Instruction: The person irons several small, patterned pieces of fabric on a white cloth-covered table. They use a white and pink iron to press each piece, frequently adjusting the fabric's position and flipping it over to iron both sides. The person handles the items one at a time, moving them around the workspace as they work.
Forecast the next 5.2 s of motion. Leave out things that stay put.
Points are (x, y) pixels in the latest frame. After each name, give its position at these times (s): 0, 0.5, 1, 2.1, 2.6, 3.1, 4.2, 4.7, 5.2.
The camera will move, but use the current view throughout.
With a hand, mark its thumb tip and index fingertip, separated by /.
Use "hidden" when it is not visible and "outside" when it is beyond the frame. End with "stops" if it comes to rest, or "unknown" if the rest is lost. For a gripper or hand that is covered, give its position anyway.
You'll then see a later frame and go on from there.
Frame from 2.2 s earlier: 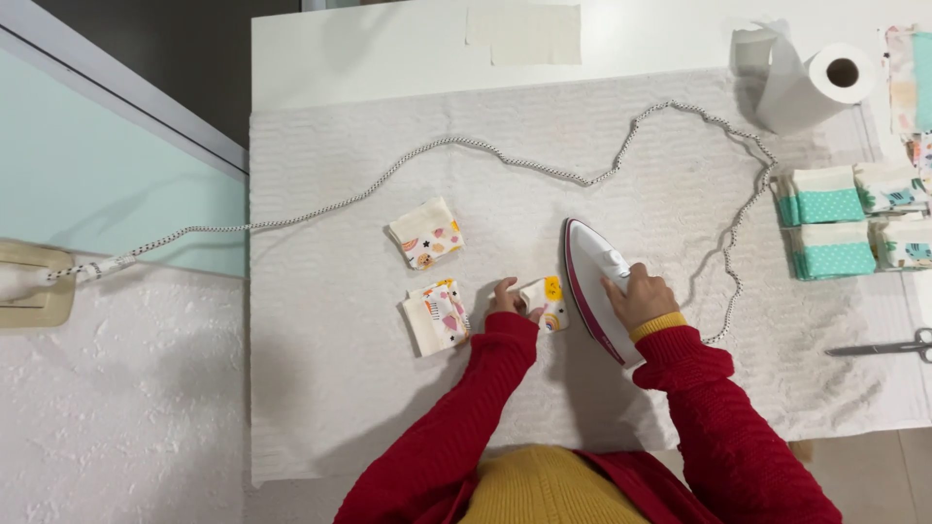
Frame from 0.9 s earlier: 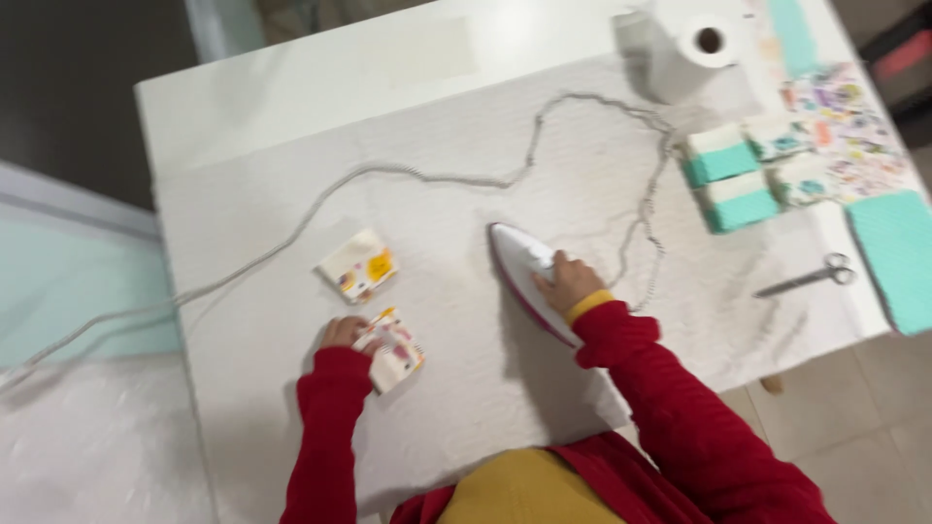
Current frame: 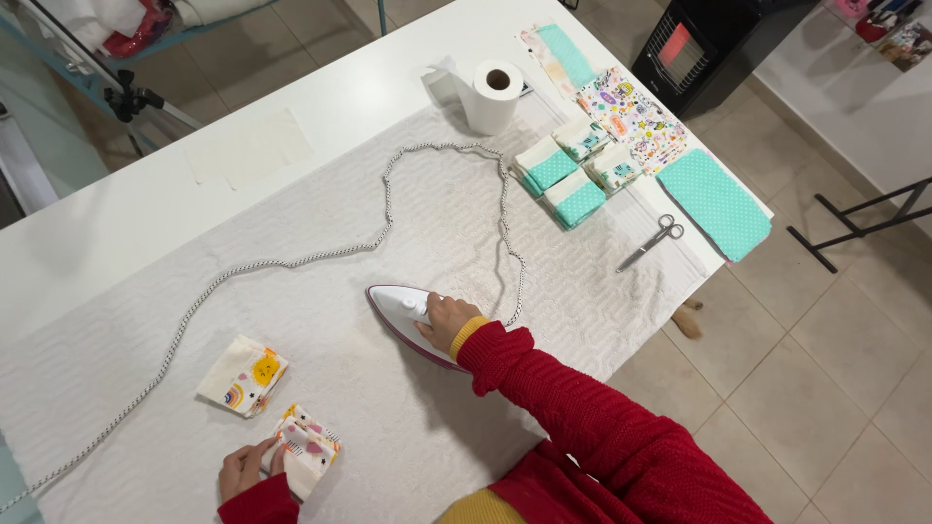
white and pink iron: (417, 322) (417, 321) (415, 320) (415, 357) (385, 372) (365, 358) stops
fabric piece with pink bird and rainbow print: (303, 451) (304, 452) (310, 451) (380, 386) hidden hidden hidden hidden hidden
left hand: (282, 451)/(270, 442) (290, 454)/(268, 453) (302, 442)/(278, 435) (388, 428)/(361, 404) (379, 425)/(365, 406) (381, 429)/(361, 407) (399, 433)/(397, 420) stops
right hand: (417, 326)/(437, 310) (419, 325)/(438, 309) (417, 324)/(436, 308) (408, 353)/(432, 340) (373, 368)/(401, 352) (354, 362)/(387, 347) stops

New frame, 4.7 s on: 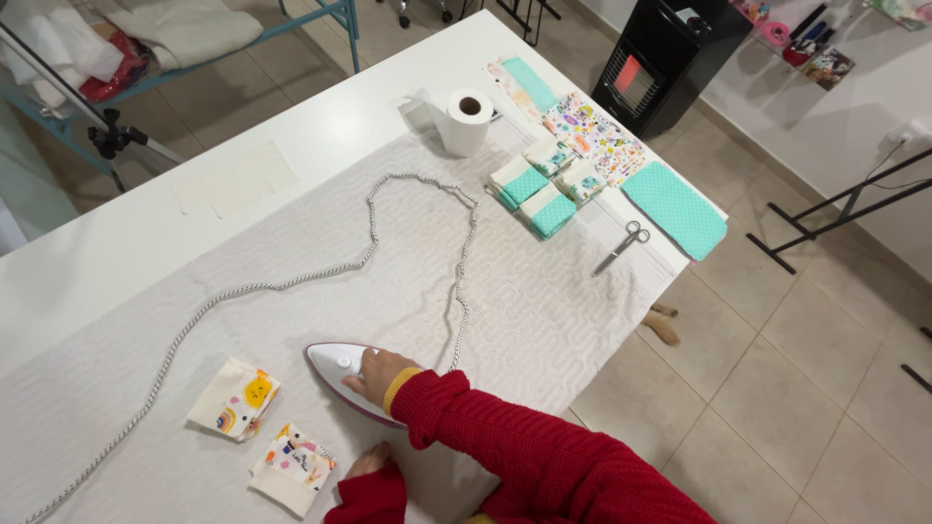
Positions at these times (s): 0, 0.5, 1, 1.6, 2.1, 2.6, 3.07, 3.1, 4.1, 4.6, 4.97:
white and pink iron: (355, 380) (353, 379) (366, 380) (360, 378) (372, 382) (380, 391) (396, 381) (398, 380) (440, 365) (380, 401) (361, 406)
fabric piece with pink bird and rainbow print: hidden hidden hidden hidden hidden (350, 419) (374, 407) (375, 406) (346, 396) (349, 422) (349, 422)
left hand: (388, 454)/(388, 447) (389, 455)/(387, 447) (384, 465)/(379, 457) (387, 452)/(382, 439) (386, 449)/(362, 429) (364, 441)/(351, 409) (364, 413)/(339, 394) (363, 412)/(338, 394) (348, 422)/(348, 411) (372, 457)/(367, 445) (371, 475)/(370, 471)
right hand: (344, 381)/(375, 369) (340, 382)/(372, 371) (346, 386)/(376, 375) (345, 385)/(376, 373) (363, 381)/(391, 363) (367, 383)/(400, 371) (386, 374)/(417, 362) (388, 373)/(419, 361) (430, 359)/(457, 349) (374, 407)/(405, 383) (353, 410)/(384, 386)

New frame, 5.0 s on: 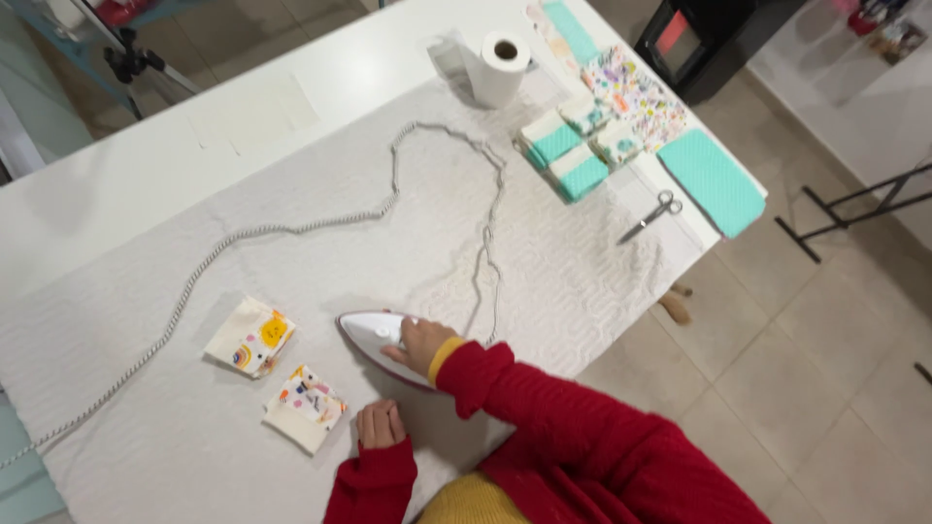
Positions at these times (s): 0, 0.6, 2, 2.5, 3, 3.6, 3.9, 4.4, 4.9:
white and pink iron: (387, 345) (385, 339) (384, 338) (411, 350) (409, 341) (423, 331) (449, 321) (453, 315) (453, 309)
fabric piece with pink bird and rainbow print: (373, 359) (373, 359) (373, 359) (373, 359) (375, 361) (393, 357) (400, 354) (332, 304) (321, 296)
left hand: (393, 410)/(393, 406) (402, 407)/(403, 415) (405, 411)/(406, 412) (398, 423)/(393, 410) (417, 406)/(395, 375) (393, 362)/(360, 345) (391, 362)/(361, 353) (317, 304)/(301, 297) (299, 421)/(278, 399)
right hand: (380, 347)/(410, 329) (375, 345)/(404, 329) (372, 339)/(406, 328) (398, 342)/(427, 325) (399, 331)/(431, 323) (415, 323)/(444, 314) (439, 309)/(469, 301) (444, 302)/(471, 298) (444, 300)/(473, 297)

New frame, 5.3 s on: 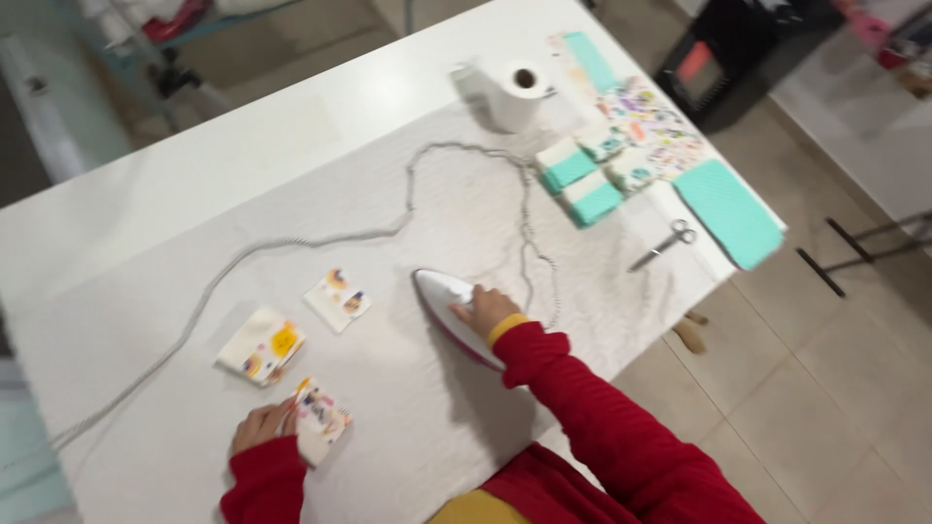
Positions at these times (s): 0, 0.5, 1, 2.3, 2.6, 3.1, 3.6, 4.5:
white and pink iron: (460, 316) (452, 314) (456, 325) (423, 368) (420, 363) (419, 374) (452, 372) (425, 372)
fabric piece with pink bird and rainbow print: (336, 300) (336, 300) (336, 300) (348, 295) (315, 245) (330, 277) (318, 287) (318, 287)
fabric piece with lettering and orange print: (319, 421) (315, 431) (426, 401) hidden hidden hidden (409, 390) hidden
left hand: (293, 414)/(289, 400) (294, 422)/(280, 416) (410, 385)/(408, 373) (338, 286)/(317, 280) (308, 247)/(303, 237) (347, 297)/(340, 276) (395, 431)/(383, 410) (419, 431)/(405, 405)
right hand: (454, 304)/(482, 299) (444, 308)/(471, 308) (448, 316)/(475, 305) (411, 380)/(441, 368) (410, 376)/(438, 364) (406, 380)/(435, 368) (446, 373)/(472, 352) (417, 371)/(445, 350)

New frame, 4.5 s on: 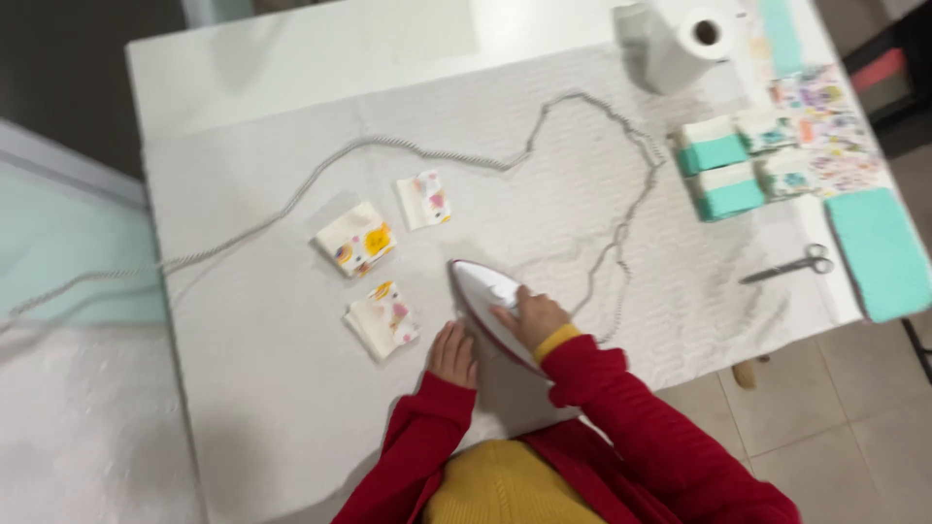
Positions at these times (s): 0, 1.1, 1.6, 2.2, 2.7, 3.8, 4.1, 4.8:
white and pink iron: (498, 311) (489, 296) (501, 292) (511, 305) (523, 304) (506, 297) (480, 285) (477, 274)
fabric piece with lettering and orange print: hidden hidden hidden (481, 327) (487, 321) (455, 282) hidden hidden
left hand: (473, 363)/(469, 336) (456, 351)/(466, 335) (473, 370)/(476, 342) (459, 364)/(483, 337) (482, 318)/(462, 291) (470, 341)/(467, 325) (459, 349)/(459, 339) (463, 350)/(468, 335)
right hand: (493, 309)/(522, 297) (482, 296)/(512, 289) (498, 289)/(529, 278) (501, 294)/(531, 294) (518, 293)/(546, 293) (503, 293)/(531, 286) (474, 277)/(504, 272) (465, 267)/(496, 269)

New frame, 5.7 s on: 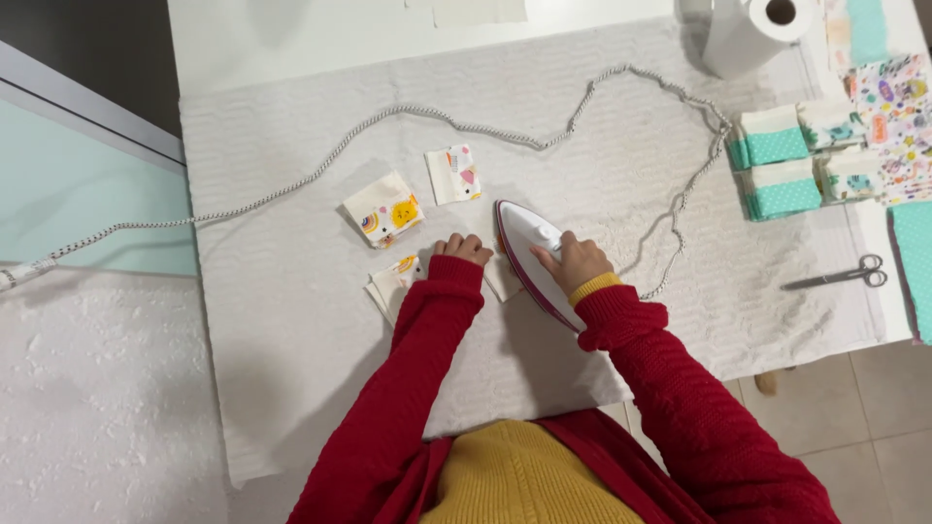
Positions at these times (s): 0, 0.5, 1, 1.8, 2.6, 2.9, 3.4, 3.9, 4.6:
white and pink iron: (540, 262) (540, 261) (530, 257) (544, 264) (583, 256) (584, 255) (587, 257) (597, 260) (512, 271)
fabric piece with lettering and orange print: (501, 277) (503, 280) (494, 271) (503, 268) (461, 171) (454, 177) stops
fabric piece with pink and yellow print: (396, 284) (396, 284) (396, 284) (396, 284) (396, 284) (396, 284) (412, 293) (492, 301) hidden
left hand: (474, 262)/(487, 256) (477, 258)/(480, 254) (499, 303)/(493, 270) (492, 265)/(472, 242) (449, 158)/(441, 146) (422, 168)/(419, 142) (393, 289)/(385, 276) (483, 277)/(471, 272) (466, 300)/(460, 290)
right hand: (532, 252)/(566, 254) (532, 249)/(564, 254) (521, 241)/(554, 244) (537, 251)/(568, 254) (579, 242)/(608, 251) (580, 242)/(611, 250) (581, 243)/(611, 251) (592, 241)/(623, 253) (504, 263)/(534, 253)

